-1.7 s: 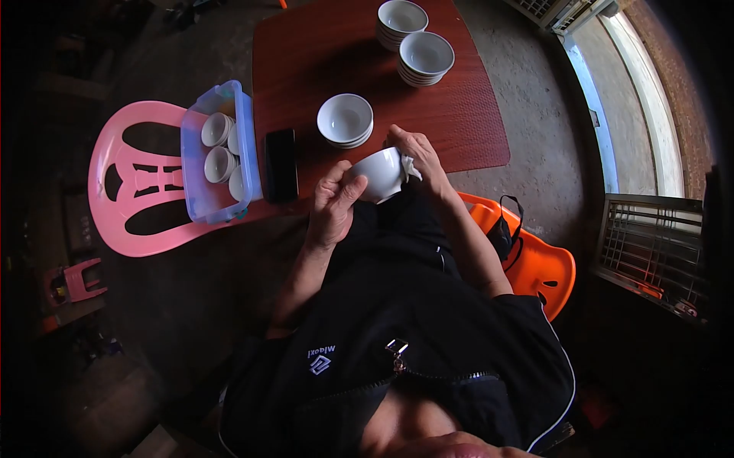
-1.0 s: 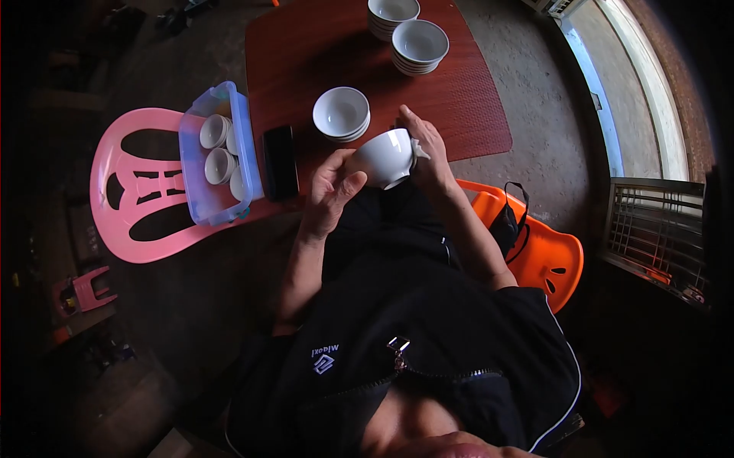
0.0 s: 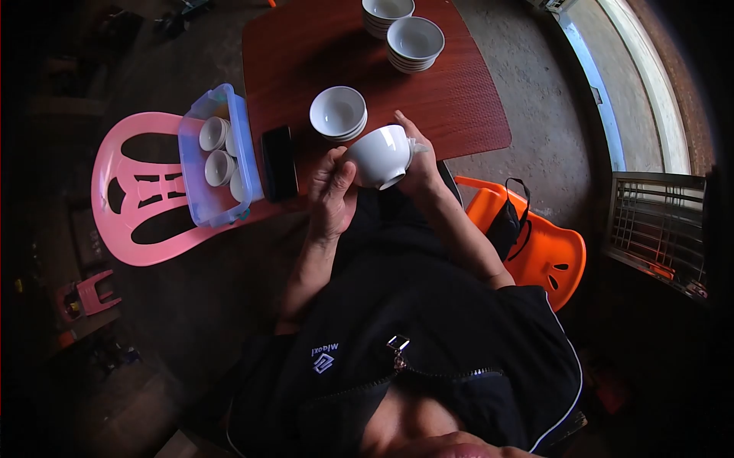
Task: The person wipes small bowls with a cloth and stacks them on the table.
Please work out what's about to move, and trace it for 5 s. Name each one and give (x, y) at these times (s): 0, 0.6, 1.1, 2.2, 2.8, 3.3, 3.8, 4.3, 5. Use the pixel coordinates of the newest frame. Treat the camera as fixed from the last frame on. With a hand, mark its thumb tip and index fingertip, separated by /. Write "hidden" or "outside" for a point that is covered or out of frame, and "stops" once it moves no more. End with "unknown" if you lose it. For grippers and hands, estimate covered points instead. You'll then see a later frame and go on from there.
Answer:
small white bowl: (378, 157) (380, 154) (378, 154) (378, 156) (375, 154) (369, 146) (360, 165) (361, 171) (365, 177)
white wiping cloth: (415, 148) (412, 141) (413, 146) (410, 142) (402, 144) (402, 155) (384, 147) (375, 143) (362, 130)
left hand: (346, 164)/(354, 156) (354, 159)/(363, 156) (344, 159)/(354, 149) (348, 159)/(356, 156) (350, 158)/(361, 149) (322, 145)/(340, 130) (340, 162)/(355, 140) (356, 193)/(355, 137) (358, 195)/(354, 128)
right hand: (402, 114)/(387, 121) (400, 110)/(383, 119) (400, 111)/(382, 125) (401, 106)/(379, 117) (397, 101)/(384, 133) (410, 120)/(391, 139) (377, 157)/(376, 127) (377, 154)/(374, 128) (372, 149)/(357, 118)

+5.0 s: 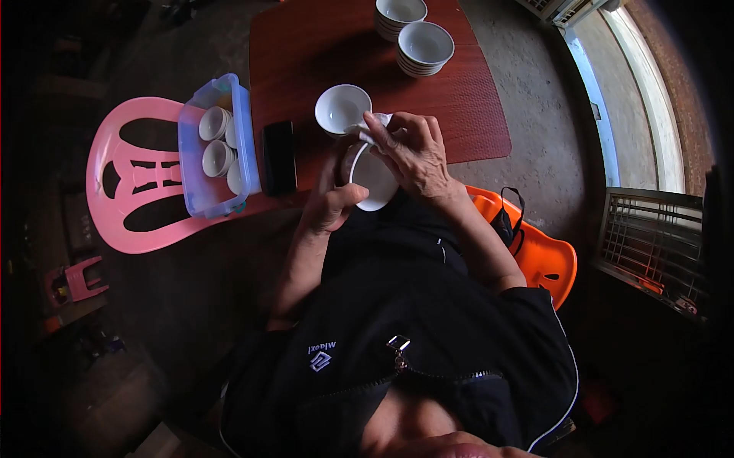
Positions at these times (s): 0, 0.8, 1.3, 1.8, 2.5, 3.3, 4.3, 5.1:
small white bowl: (370, 176) (353, 152) (357, 152) (358, 173) (345, 162) (339, 156) (344, 140) (342, 166)
white wiping cloth: (370, 129) (357, 154) (336, 173) (362, 138) (335, 163) (335, 185) (348, 170) (335, 172)
left hand: (363, 193)/(362, 126) (350, 172)/(350, 117) (296, 144)/(345, 122) (328, 162)/(344, 131) (310, 138)/(342, 124) (307, 135)/(330, 122) (315, 148)/(318, 112) (306, 145)/(338, 136)
right hand: (378, 149)/(367, 117) (388, 171)/(366, 155) (344, 195)/(340, 173) (367, 142)/(365, 132) (344, 178)/(330, 156) (348, 193)/(328, 174) (358, 182)/(346, 165) (347, 171)/(327, 152)

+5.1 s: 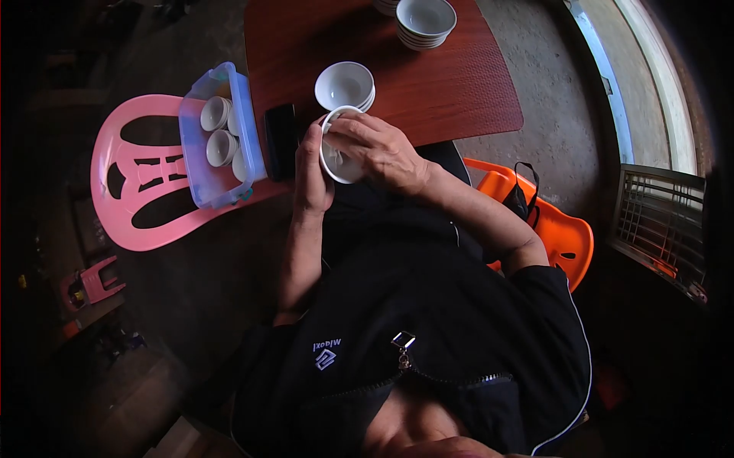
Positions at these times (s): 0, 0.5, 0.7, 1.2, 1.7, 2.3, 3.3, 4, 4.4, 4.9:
small white bowl: (344, 145) (341, 144) (356, 153) (369, 168) (373, 162) (366, 153) (366, 142) (382, 140) (374, 148) (358, 155)
white wiping cloth: (337, 152) (339, 144) (341, 116) (326, 125) (350, 102) (367, 112) (380, 111) (413, 106) (413, 109) (355, 134)
left hand: (304, 126)/(339, 114) (308, 126)/(332, 114) (325, 131)/(349, 119) (353, 159)/(359, 122) (358, 166)/(357, 114) (355, 170)/(351, 113) (365, 152)/(363, 111) (355, 151)/(365, 153) (342, 154)/(358, 154) (361, 162)/(363, 135)
right hand: (351, 150)/(327, 132) (371, 162)/(343, 155) (374, 140)/(344, 119) (371, 141)/(344, 125) (376, 133)/(356, 108) (379, 126)/(369, 103) (386, 123)/(383, 101) (403, 118)/(399, 95) (410, 120)/(387, 102) (352, 147)/(343, 99)

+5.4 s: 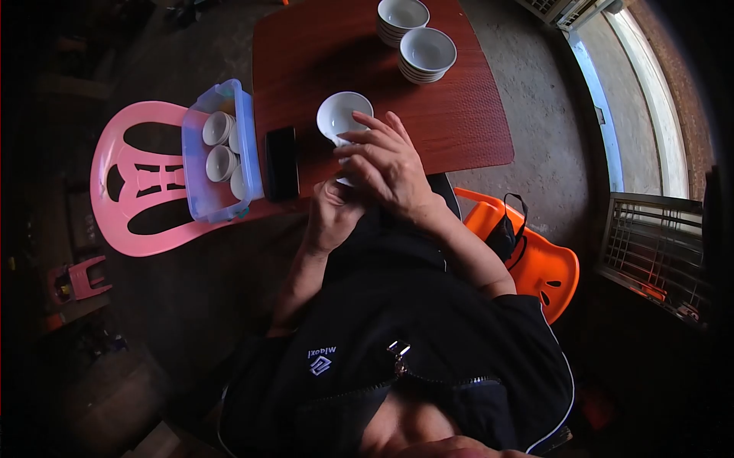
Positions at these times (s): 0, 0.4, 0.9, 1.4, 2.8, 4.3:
small white bowl: (356, 180) (366, 175) (378, 170) (373, 160) (371, 194) (379, 179)
white wiping cloth: (343, 149) (326, 144) (383, 137) (396, 135) (369, 178) (380, 140)
left hand: (370, 191)/(370, 187) (357, 186)/(360, 175) (366, 199)/(372, 178) (346, 189)/(354, 159) (382, 210)/(393, 199) (362, 212)/(371, 198)
right hand: (351, 165)/(341, 153) (345, 186)/(334, 150) (392, 122)/(361, 129) (407, 128)/(378, 124) (373, 183)/(348, 163) (397, 139)/(372, 143)

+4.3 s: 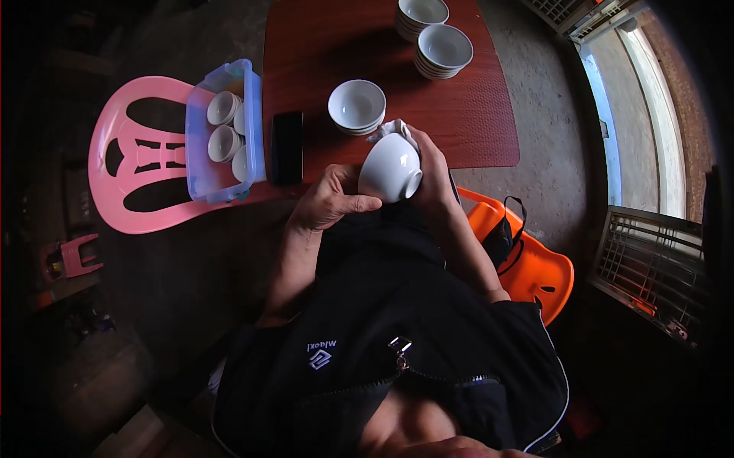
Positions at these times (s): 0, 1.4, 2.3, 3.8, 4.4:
small white bowl: (390, 168) (381, 182) (388, 185) (388, 160) (367, 140)
white wiping cloth: (393, 129) (396, 146) (380, 162) (409, 131) (413, 155)
left hand: (372, 200)/(381, 187) (361, 216)/(372, 189) (381, 205)/(386, 193) (373, 188)/(382, 164) (333, 165)/(343, 144)
right hand: (411, 130)/(385, 132) (402, 140)/(379, 149) (382, 148)/(380, 152) (409, 122)/(392, 114) (410, 169)/(420, 115)

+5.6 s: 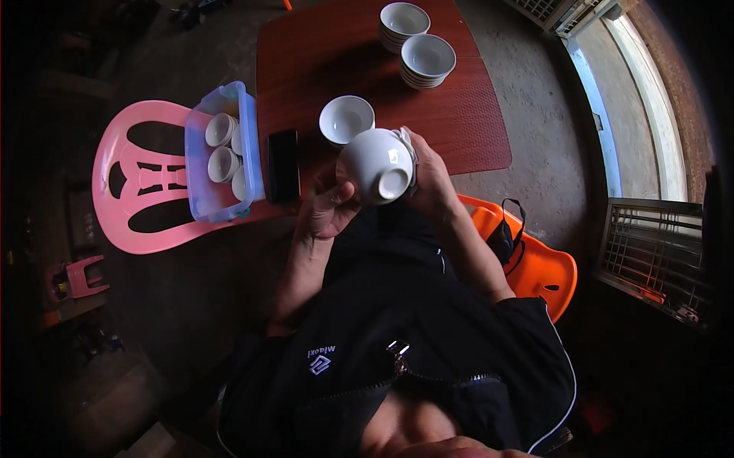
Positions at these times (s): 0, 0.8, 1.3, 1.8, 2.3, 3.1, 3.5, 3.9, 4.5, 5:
small white bowl: (376, 166) (386, 159) (390, 176) (389, 192) (376, 170) (386, 196) (387, 154) (367, 145) (367, 169) (389, 204)
white wiping cloth: (407, 145) (396, 129) (381, 142) (388, 159) (408, 151) (415, 155) (419, 158) (368, 177) (387, 143) (361, 159)
left hand: (351, 192)/(363, 162) (379, 194)/(384, 167) (387, 202)/(389, 199) (377, 217)/(384, 211) (346, 163)/(348, 170) (379, 187)/(374, 191) (358, 166)/(354, 126) (347, 157)/(351, 125) (364, 199)/(363, 134) (377, 214)/(391, 170)
right hand: (406, 130)/(383, 132) (408, 139)/(384, 126) (382, 144)/(369, 122) (390, 153)/(384, 159) (402, 167)/(407, 137) (380, 173)/(394, 182) (427, 131)/(399, 140) (365, 184)/(369, 171) (382, 162)/(378, 135) (396, 186)/(365, 173)

